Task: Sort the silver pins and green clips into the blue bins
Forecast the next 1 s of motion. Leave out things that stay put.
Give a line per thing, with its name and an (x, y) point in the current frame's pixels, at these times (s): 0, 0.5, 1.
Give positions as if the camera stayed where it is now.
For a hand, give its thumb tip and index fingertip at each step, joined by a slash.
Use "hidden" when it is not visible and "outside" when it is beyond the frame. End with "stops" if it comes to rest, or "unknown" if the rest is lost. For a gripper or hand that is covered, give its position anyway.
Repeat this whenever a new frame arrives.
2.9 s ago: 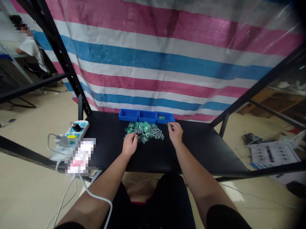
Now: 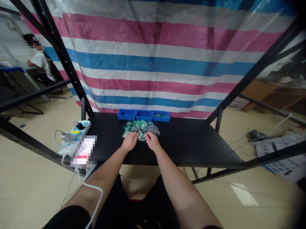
right hand: (145, 135)/(145, 138) (145, 135)/(145, 138) (152, 133)/(151, 133)

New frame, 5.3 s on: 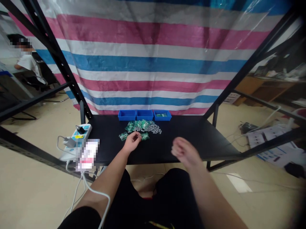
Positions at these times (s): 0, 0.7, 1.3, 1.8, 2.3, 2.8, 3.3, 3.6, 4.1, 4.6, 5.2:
small bag of green clips: (145, 136) (145, 136) (145, 136) (145, 136) (151, 133) (155, 133) (154, 131) (155, 131) (154, 136) (161, 115) (158, 115)

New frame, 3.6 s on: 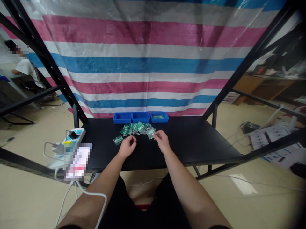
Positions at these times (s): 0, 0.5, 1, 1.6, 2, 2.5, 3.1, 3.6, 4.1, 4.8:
small bag of green clips: (151, 134) (150, 139) (157, 116) (155, 117) (158, 116) stops
small bag of green clips: (118, 140) (118, 140) (118, 140) (118, 140) (118, 140) (119, 138) (131, 133) (139, 137) stops
left hand: (135, 142)/(136, 142) (135, 142)/(135, 142) (135, 142)/(135, 142) (135, 141)/(135, 141) (135, 141)/(135, 141) (122, 140)/(119, 136) (132, 136)/(129, 134) (138, 138)/(136, 139) (137, 140)/(134, 135) (139, 140)/(136, 137)
right hand: (154, 134)/(156, 134) (151, 138)/(152, 137) (160, 116)/(161, 116) (155, 117)/(155, 118) (162, 127)/(163, 126) (163, 132)/(165, 132) stops

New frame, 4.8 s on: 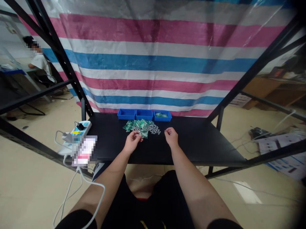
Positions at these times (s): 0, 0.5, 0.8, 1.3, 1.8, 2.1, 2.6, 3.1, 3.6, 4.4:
small bag of green clips: (143, 133) (143, 133) (146, 136) (147, 141) (149, 139) (150, 139) (164, 112) (162, 115) stops
left hand: (141, 135)/(139, 132) (141, 136)/(140, 130) (144, 138)/(144, 134) (146, 137)/(144, 142) (147, 141)/(147, 140) (147, 141)/(147, 140) (148, 142)/(148, 142) (147, 141)/(148, 142) (130, 130)/(128, 127) (131, 123)/(128, 123)
right hand: (165, 131)/(166, 131) (164, 130)/(165, 131) (153, 137)/(151, 137) (150, 138)/(151, 144) (153, 137)/(152, 138) (154, 136)/(153, 138) (168, 112)/(170, 113) (166, 121)/(167, 120) (165, 130)/(165, 130) (165, 131)/(164, 131)

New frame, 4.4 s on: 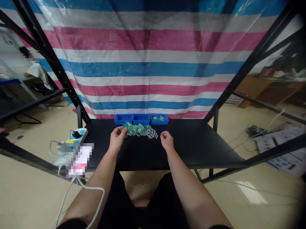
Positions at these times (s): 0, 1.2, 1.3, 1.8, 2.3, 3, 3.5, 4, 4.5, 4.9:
small bag of green clips: (128, 127) (133, 133) (135, 137) (141, 142) (157, 118) stops
left hand: (127, 129)/(125, 129) (131, 138)/(130, 137) (132, 138)/(132, 137) (137, 141)/(138, 143) (138, 142)/(139, 145) (138, 142)/(138, 145) (138, 141)/(138, 145) (135, 139)/(137, 141) (126, 130)/(121, 128) (126, 127)/(123, 125)
right hand: (162, 135)/(161, 135) (160, 135)/(161, 135) (160, 134)/(160, 135) (146, 144)/(145, 139) (160, 118)/(160, 117) (156, 117)/(155, 116) (157, 119)/(155, 118) (161, 133)/(161, 133) (164, 131)/(164, 132) (164, 132)/(163, 132)

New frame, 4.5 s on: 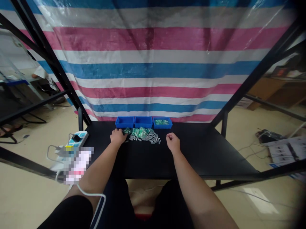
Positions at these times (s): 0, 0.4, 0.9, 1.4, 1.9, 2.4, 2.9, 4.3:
small bag of green clips: (127, 131) (130, 129) (140, 138) (141, 148) (140, 147) (143, 144) (145, 146) (162, 124)
left hand: (127, 134)/(122, 132) (127, 132)/(124, 129) (138, 141)/(137, 142) (138, 145)/(137, 146) (137, 146)/(138, 145) (139, 149)/(139, 146) (141, 149)/(138, 143) (143, 151)/(144, 152)
right hand: (168, 137)/(167, 137) (167, 137)/(167, 137) (167, 137)/(166, 138) (167, 138)/(166, 138) (167, 138)/(166, 138) (166, 138)/(166, 138) (167, 138)/(166, 138) (165, 126)/(166, 122)

